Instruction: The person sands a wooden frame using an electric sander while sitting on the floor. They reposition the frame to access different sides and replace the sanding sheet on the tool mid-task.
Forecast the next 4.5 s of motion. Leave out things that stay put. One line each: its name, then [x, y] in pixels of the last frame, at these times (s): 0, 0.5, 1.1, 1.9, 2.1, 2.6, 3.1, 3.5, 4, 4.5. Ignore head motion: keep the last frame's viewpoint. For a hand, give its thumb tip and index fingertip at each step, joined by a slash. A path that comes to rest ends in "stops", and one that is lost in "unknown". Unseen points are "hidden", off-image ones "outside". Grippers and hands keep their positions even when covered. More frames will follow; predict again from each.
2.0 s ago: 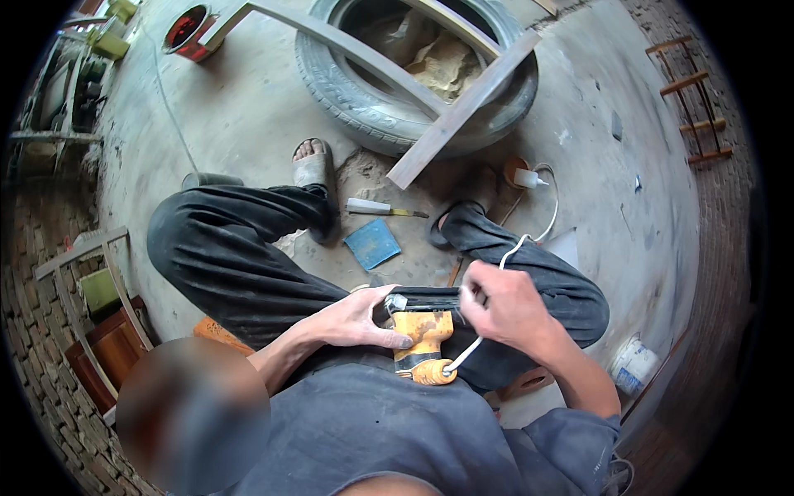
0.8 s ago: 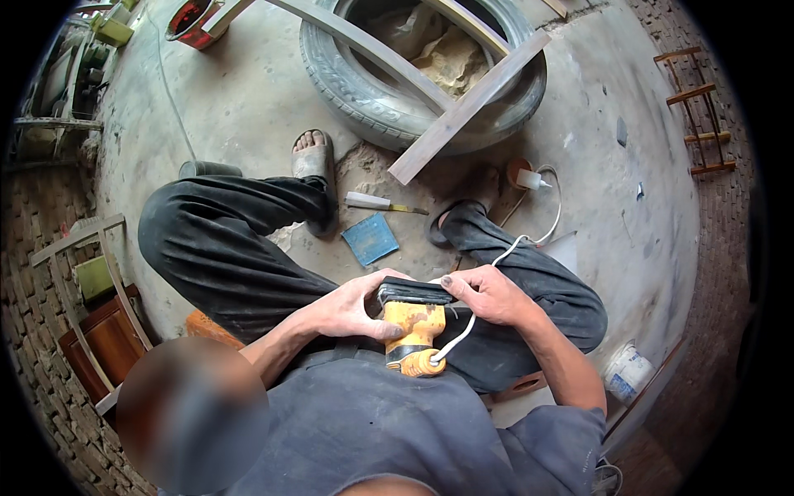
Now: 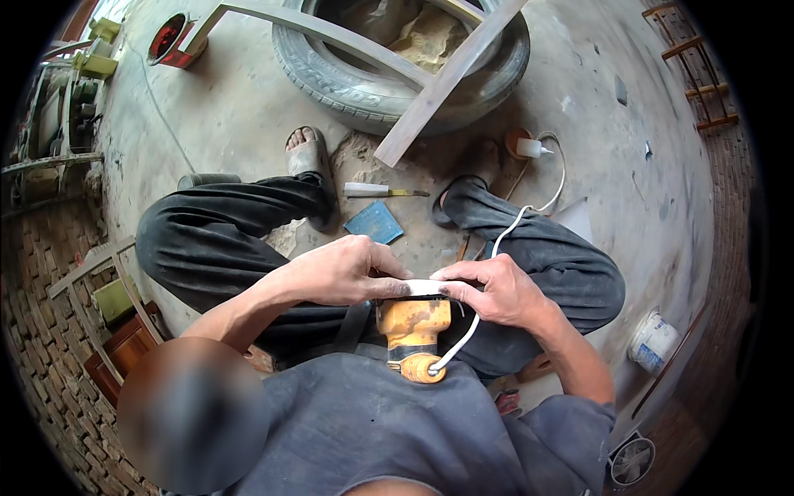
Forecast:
white sanding sheet: [423, 286] [421, 284] [420, 286] [412, 289] [412, 286] [419, 280] [419, 279] [422, 282] [399, 283] [401, 283]
right hand: [448, 288]/[437, 276] [442, 288]/[436, 275] [448, 287]/[432, 272] [448, 292]/[425, 274] [452, 291]/[424, 274] [441, 179]/[441, 174] [431, 182]/[428, 179] [427, 186]/[426, 183] [412, 279]/[408, 270] [414, 278]/[411, 268]

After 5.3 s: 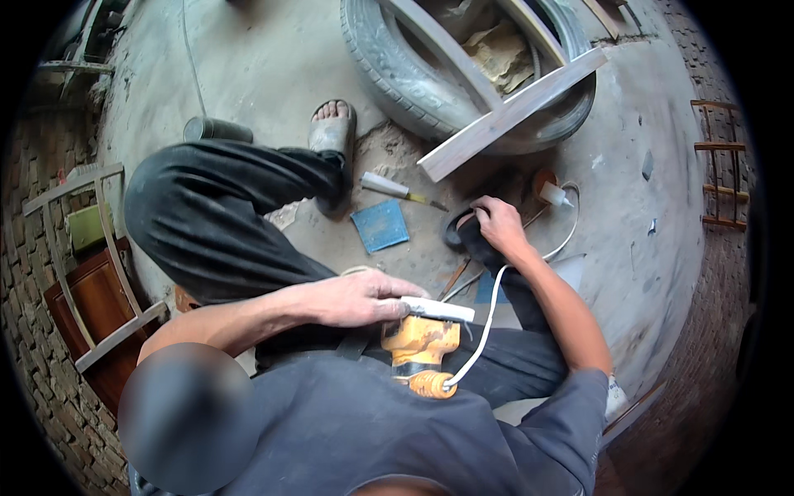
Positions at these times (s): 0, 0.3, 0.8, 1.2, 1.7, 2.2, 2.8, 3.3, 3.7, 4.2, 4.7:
yellow electric palm sander with white cord: [422, 343] [424, 340] [414, 317] [422, 341] [422, 337] [421, 339] [419, 342] [422, 344] [420, 348] stops
white sanding sheet: [438, 309] [436, 304] [436, 292] [433, 306] [430, 301] [427, 304] [430, 306] [422, 307] [423, 310] [448, 319] [459, 322]
left hand: [406, 311]/[422, 300] [402, 306]/[420, 296] [409, 296]/[424, 288] [402, 308]/[421, 295] [401, 307]/[422, 295] [403, 310]/[420, 297] [403, 315]/[419, 302] [402, 314]/[422, 300] [405, 319]/[423, 304] [440, 319]/[427, 310] [443, 316]/[432, 312]
right hand: [476, 208]/[472, 200] [456, 174]/[458, 162] [446, 173]/[453, 163] [473, 281]/[470, 277] [469, 309]/[473, 303] [468, 309]/[466, 303] [464, 306]/[453, 299] [451, 310]/[448, 302] [452, 318]/[454, 314] [468, 321]/[455, 312] [478, 318]/[460, 310]

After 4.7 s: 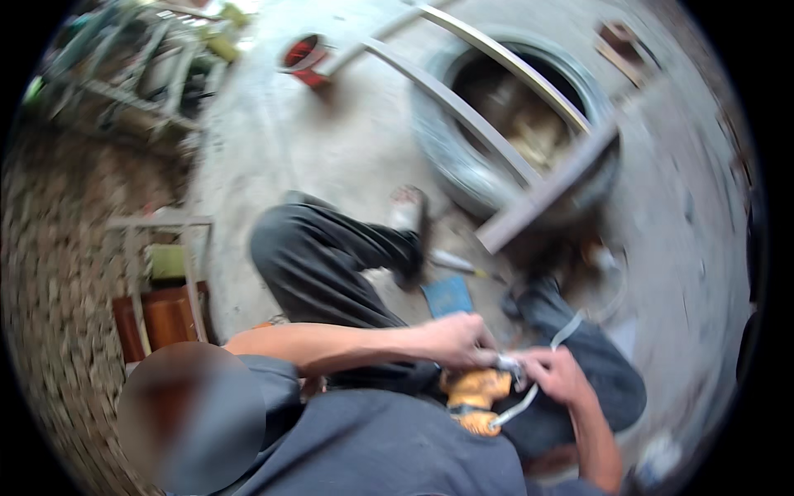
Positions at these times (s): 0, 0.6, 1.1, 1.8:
right hand: [525, 360]/[510, 356] [514, 375]/[504, 355] [507, 381]/[496, 358] [501, 383]/[495, 362]

